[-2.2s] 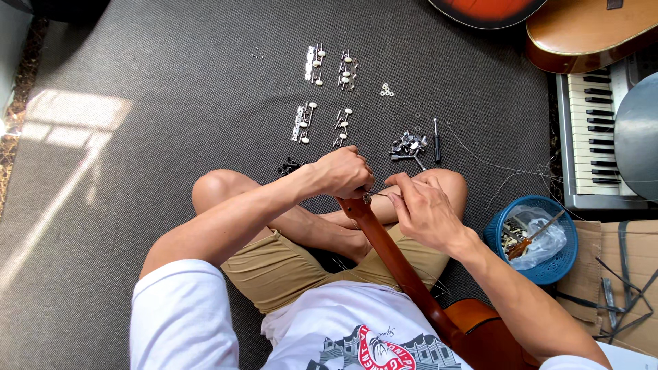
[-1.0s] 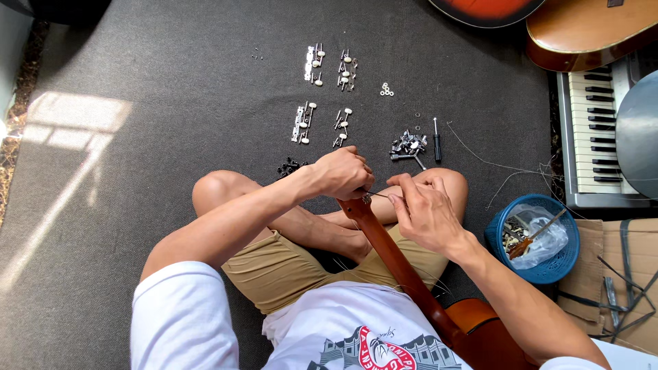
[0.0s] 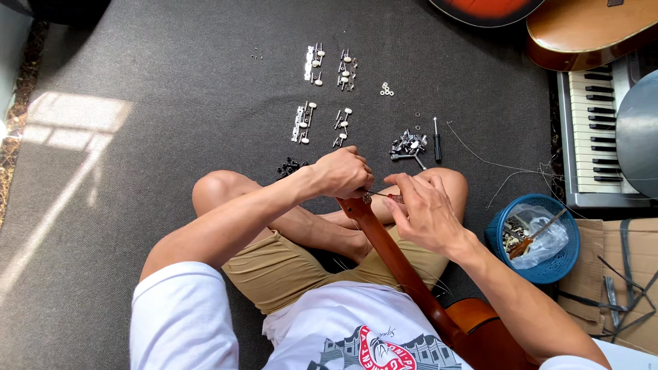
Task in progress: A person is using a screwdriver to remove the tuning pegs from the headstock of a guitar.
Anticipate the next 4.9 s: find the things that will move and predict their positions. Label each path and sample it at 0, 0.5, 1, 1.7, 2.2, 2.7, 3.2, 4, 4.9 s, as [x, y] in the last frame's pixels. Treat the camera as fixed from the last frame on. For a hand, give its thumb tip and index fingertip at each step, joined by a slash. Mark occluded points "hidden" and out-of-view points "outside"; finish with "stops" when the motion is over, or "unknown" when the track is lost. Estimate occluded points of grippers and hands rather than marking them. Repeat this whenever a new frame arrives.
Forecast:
right hand: [389, 201]/[385, 182] [388, 201]/[383, 181] [385, 203]/[378, 186] [386, 203]/[381, 180] [387, 205]/[384, 172] [388, 197]/[384, 178] [394, 197]/[391, 174] [396, 195]/[388, 174] [396, 197]/[393, 166]

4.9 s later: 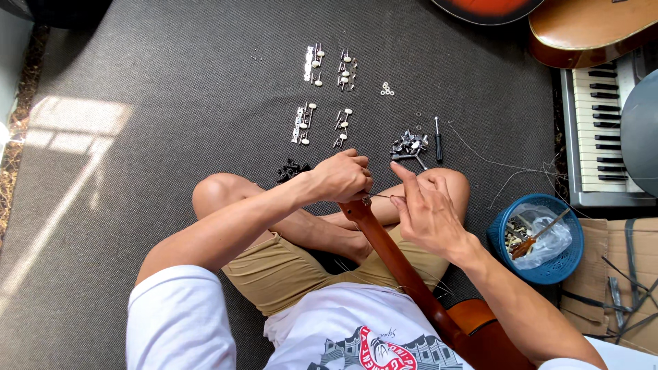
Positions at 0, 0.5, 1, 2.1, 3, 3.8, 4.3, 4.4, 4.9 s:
reddish-brown acoustic guitar: [430, 307] [432, 307] [428, 305] [426, 304] [425, 302] [415, 292] stops
small red-handled screwdriver: [395, 197] [392, 201] [395, 197] [396, 199] [392, 201] [448, 155] [456, 153] stops
left hand: [366, 195]/[364, 190] [365, 195]/[363, 190] [367, 194]/[364, 189] [367, 195]/[361, 188] [365, 196]/[361, 191] [375, 167]/[381, 164] [327, 112]/[326, 109] [331, 111]/[332, 108] [336, 118]/[335, 116]
right hand: [396, 199]/[393, 167] [386, 204]/[389, 165] [393, 196]/[396, 157] [390, 199]/[391, 163] [390, 204]/[382, 171] [453, 168]/[448, 156] [460, 162]/[455, 154] stops

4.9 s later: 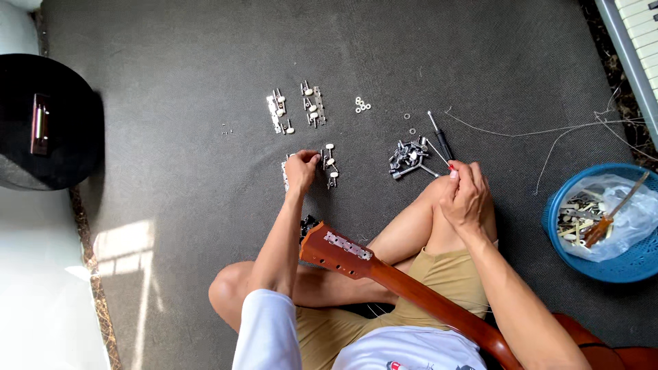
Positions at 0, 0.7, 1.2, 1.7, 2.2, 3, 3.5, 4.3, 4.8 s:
reddish-brown acoustic guitar: [458, 319] [458, 319] [464, 323] [462, 326] [465, 325] [486, 335] [491, 330] [487, 330] [504, 337]
small red-handled screwdriver: [449, 164] [449, 167] [451, 175] [451, 184] [454, 184] [448, 213] [395, 304] [395, 303] [386, 301]
left hand: [320, 157]/[319, 154] [312, 168]/[314, 168] [280, 250]/[303, 228] [320, 275]/[309, 253] [333, 257]/[316, 244] [354, 264]/[334, 247] [373, 270]/[363, 257] [370, 273]/[365, 260] [377, 269]/[366, 256]
right hand: [456, 175]/[449, 165] [454, 174]/[452, 165] [456, 186]/[453, 174] [453, 189]/[453, 182] [452, 187]/[451, 179] [454, 213]/[443, 208] [395, 308]/[387, 299] [397, 308]/[388, 301] [387, 310]/[379, 305]

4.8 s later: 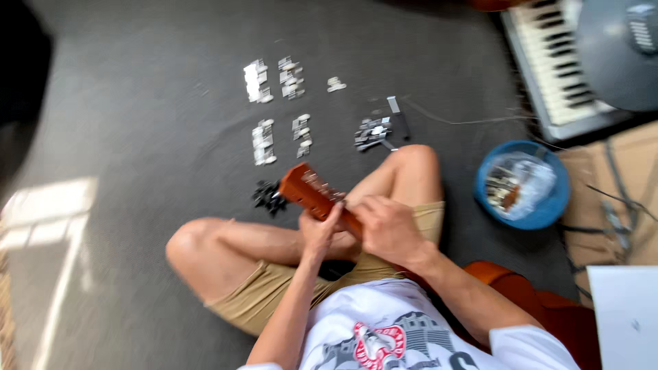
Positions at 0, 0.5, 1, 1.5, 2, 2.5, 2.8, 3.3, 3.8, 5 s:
reddish-brown acoustic guitar: [442, 288] [450, 297] [432, 290] [432, 294] stops
left hand: [343, 206]/[332, 199] [339, 209]/[328, 196] [335, 201]/[331, 186] [331, 199]/[332, 184] stops

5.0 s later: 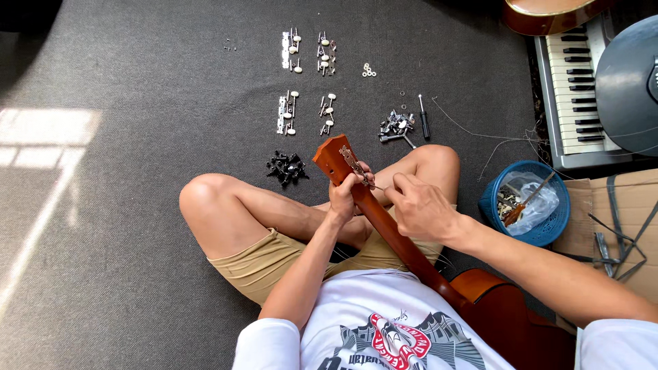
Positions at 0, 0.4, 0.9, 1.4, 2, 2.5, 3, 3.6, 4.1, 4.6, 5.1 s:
left hand: [363, 176]/[366, 166] [361, 177]/[365, 166] [369, 187]/[363, 165] [368, 185]/[362, 164] [369, 187]/[363, 166] [361, 194]/[340, 197] [366, 181]/[365, 177] stops
right hand: [402, 202]/[398, 203] [402, 196]/[396, 201] [394, 191]/[391, 194] [394, 195]/[394, 195] [396, 194]/[394, 195] [393, 193]/[396, 194] [395, 192]/[391, 185] [394, 195]/[391, 180] [396, 193]/[389, 177] [394, 193]/[389, 188] [392, 195]/[389, 177]

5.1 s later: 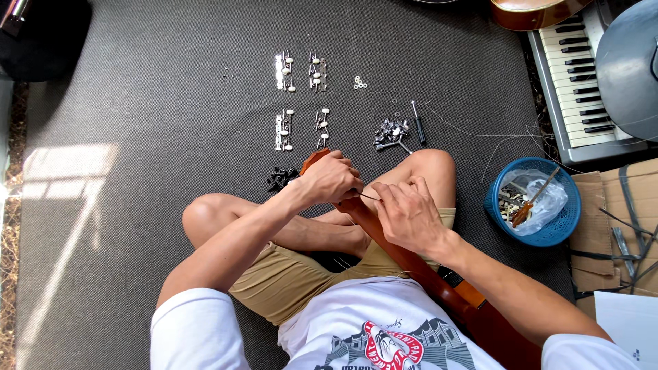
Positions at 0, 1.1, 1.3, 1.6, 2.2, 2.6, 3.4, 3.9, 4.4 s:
small red-handled screwdriver: [377, 200] [377, 201] [379, 202] [378, 201] [378, 201] [378, 201] [377, 201] [378, 201] [401, 194]
right hand: [375, 204]/[371, 187] [382, 200]/[374, 183] [379, 206]/[370, 184] [378, 206]/[370, 184] [380, 201]/[372, 179] [376, 204]/[369, 179] [379, 203]/[374, 175] [382, 207]/[370, 181] [410, 201]/[397, 190]

